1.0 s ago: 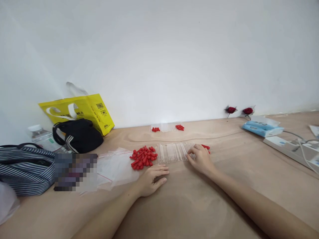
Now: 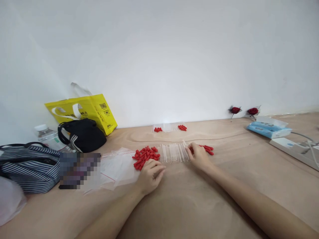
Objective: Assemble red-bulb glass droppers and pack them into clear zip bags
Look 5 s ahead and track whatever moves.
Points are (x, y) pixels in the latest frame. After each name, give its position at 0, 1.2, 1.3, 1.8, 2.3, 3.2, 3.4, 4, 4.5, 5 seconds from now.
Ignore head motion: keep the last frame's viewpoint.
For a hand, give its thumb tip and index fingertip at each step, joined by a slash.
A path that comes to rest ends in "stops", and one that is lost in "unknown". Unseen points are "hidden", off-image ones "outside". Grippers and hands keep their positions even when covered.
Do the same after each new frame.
red rubber bulb: hidden (144, 153) (142, 153) (174, 171) (172, 166) (173, 170) stops
clear glass dropper tube: (186, 147) (189, 156) (189, 156) (186, 161) (183, 167) (182, 169) stops
left hand: (165, 173)/(169, 172) (149, 148)/(151, 150) (149, 147)/(151, 149) (176, 175)/(172, 175) (174, 169)/(176, 165) (174, 170)/(177, 173) (175, 171)/(177, 174) (175, 172)/(177, 176) (176, 173)/(178, 174) (173, 170)/(172, 177)
right hand: (187, 147)/(188, 150) (191, 160)/(189, 161) (192, 160)/(190, 161) (190, 163)/(183, 161) (186, 170)/(180, 167) (186, 171)/(178, 169) (184, 171)/(178, 170) (182, 171)/(179, 174) (184, 171)/(179, 172) (186, 170)/(183, 171)

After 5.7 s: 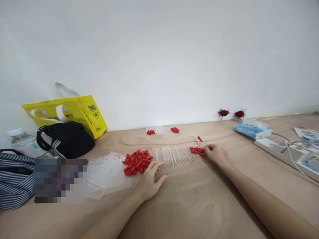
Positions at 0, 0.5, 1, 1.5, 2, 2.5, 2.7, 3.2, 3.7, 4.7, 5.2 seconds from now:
clear glass dropper tube: (204, 145) (206, 152) stops
red rubber bulb: hidden hidden (203, 147) (165, 165) (162, 169) (163, 173) (164, 172) (162, 170) (161, 169) (165, 175) (165, 175)
clear glass dropper tube: hidden hidden hidden hidden hidden (191, 157) (191, 157) (176, 166) (171, 169) (172, 174) (172, 174)
left hand: (164, 176)/(166, 165) (165, 179)/(168, 175) (165, 179)/(168, 176) (168, 167)/(171, 168) (166, 172)/(165, 170) (167, 174)/(168, 174) (167, 173)/(168, 172) (164, 170)/(167, 170) (164, 170)/(167, 169) (167, 175)/(167, 180) (167, 175)/(168, 180)
right hand: (206, 147)/(205, 149) (205, 148)/(204, 149) (205, 148)/(202, 148) (168, 171)/(166, 169) (195, 154)/(196, 157) (191, 153)/(194, 159) (191, 152)/(194, 160) (184, 170)/(183, 174) (183, 175)/(174, 171) (180, 174)/(176, 177) (178, 174)/(177, 178)

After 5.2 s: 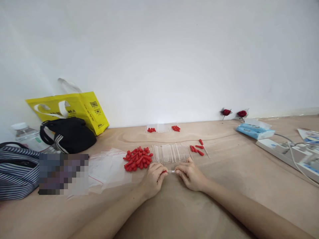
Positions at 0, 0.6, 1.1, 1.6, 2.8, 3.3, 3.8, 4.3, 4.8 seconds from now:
red rubber bulb: (164, 172) (162, 172) (163, 174) (163, 171) (192, 144) stops
clear glass dropper tube: (171, 171) (172, 171) (173, 173) (173, 170) (201, 151) stops
red rubber bulb: (199, 147) (199, 147) (199, 147) (199, 147) (199, 147) (200, 146) (184, 171) (181, 175) (178, 177)
clear glass dropper tube: hidden hidden hidden hidden hidden hidden hidden (160, 153) (168, 172)
left hand: (166, 172)/(168, 177) (166, 173)/(167, 166) (168, 175)/(168, 179) (166, 171)/(168, 169) (165, 174)/(167, 171) (163, 171)/(165, 172) (164, 155)/(162, 155) (163, 151)/(159, 150) (162, 176)/(163, 179)
right hand: (178, 171)/(176, 175) (177, 170)/(175, 174) (177, 172)/(175, 176) (178, 172)/(176, 172) (205, 147)/(202, 146) (202, 148)/(202, 147) (189, 172)/(186, 170) (186, 176)/(183, 174) (179, 177)/(175, 176)

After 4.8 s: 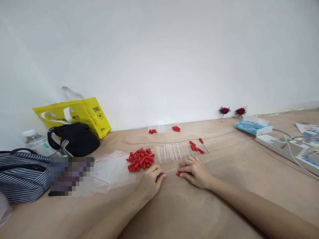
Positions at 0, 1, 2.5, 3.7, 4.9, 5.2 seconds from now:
red rubber bulb: (179, 174) (179, 168) (180, 174) (178, 159) (198, 142) (200, 142)
clear glass dropper tube: (170, 171) (170, 169) (172, 175) (172, 167) (203, 146) hidden
left hand: (164, 175)/(166, 178) (165, 169)/(166, 173) (169, 176)/(173, 178) (170, 170)/(172, 179) (168, 174)/(171, 175) (169, 173)/(171, 175)
right hand: (180, 175)/(177, 174) (179, 170)/(178, 171) (177, 177)/(177, 178) (172, 170)/(173, 169) (197, 146)/(205, 145) (199, 146)/(203, 147)

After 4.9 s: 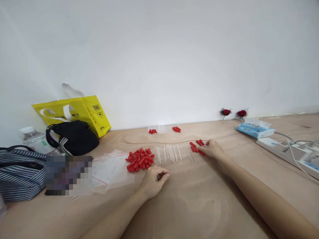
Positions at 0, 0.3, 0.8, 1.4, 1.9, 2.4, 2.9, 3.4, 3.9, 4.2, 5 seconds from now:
red rubber bulb: (202, 153) (202, 153) (202, 153) (200, 153) (185, 173) (185, 173) (182, 174) (179, 173) (178, 179) (180, 181) (181, 176)
clear glass dropper tube: hidden hidden hidden hidden hidden (166, 155) (169, 177) (170, 174) (171, 178) (173, 181) (172, 177)
left hand: (168, 175)/(170, 176) (168, 175)/(170, 176) (168, 175)/(171, 177) (161, 159)/(161, 160) (165, 150)/(162, 151) (165, 153)/(163, 156) (167, 181)/(166, 177) (166, 175)/(167, 176) (169, 178)/(171, 182) (169, 180)/(171, 185) (168, 178)/(170, 179)
right hand: (197, 147)/(206, 147) (199, 147)/(204, 149) (199, 147)/(204, 153) (199, 154)/(205, 158) (188, 174)/(191, 176) (185, 173)/(187, 174) (180, 175)/(177, 176) (178, 175)/(176, 176) (176, 180)/(176, 182) (175, 183)/(177, 184) (178, 180)/(178, 177)

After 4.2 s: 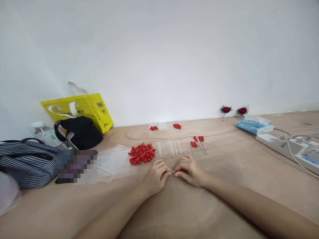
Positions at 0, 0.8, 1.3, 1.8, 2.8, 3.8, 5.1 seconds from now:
red rubber bulb: (179, 171) (180, 168) (180, 168) (181, 163) (197, 137) stops
clear glass dropper tube: (172, 172) (171, 169) (172, 170) (172, 166) (202, 144) hidden (202, 147)
red rubber bulb: (195, 145) (195, 145) (195, 145) (195, 145) (195, 145) (196, 145) (179, 166)
clear glass dropper tube: hidden hidden hidden hidden hidden (159, 149) (171, 166)
left hand: (169, 171)/(171, 176) (168, 169)/(170, 171) (169, 170)/(170, 174) (168, 168)/(170, 170) (167, 167)/(167, 171) (159, 146)/(157, 148) (168, 168)/(170, 169)
right hand: (175, 174)/(177, 175) (178, 172)/(178, 169) (177, 171)/(177, 172) (178, 169)/(178, 163) (197, 139)/(201, 136) (195, 142)/(199, 147) (180, 168)/(177, 168)

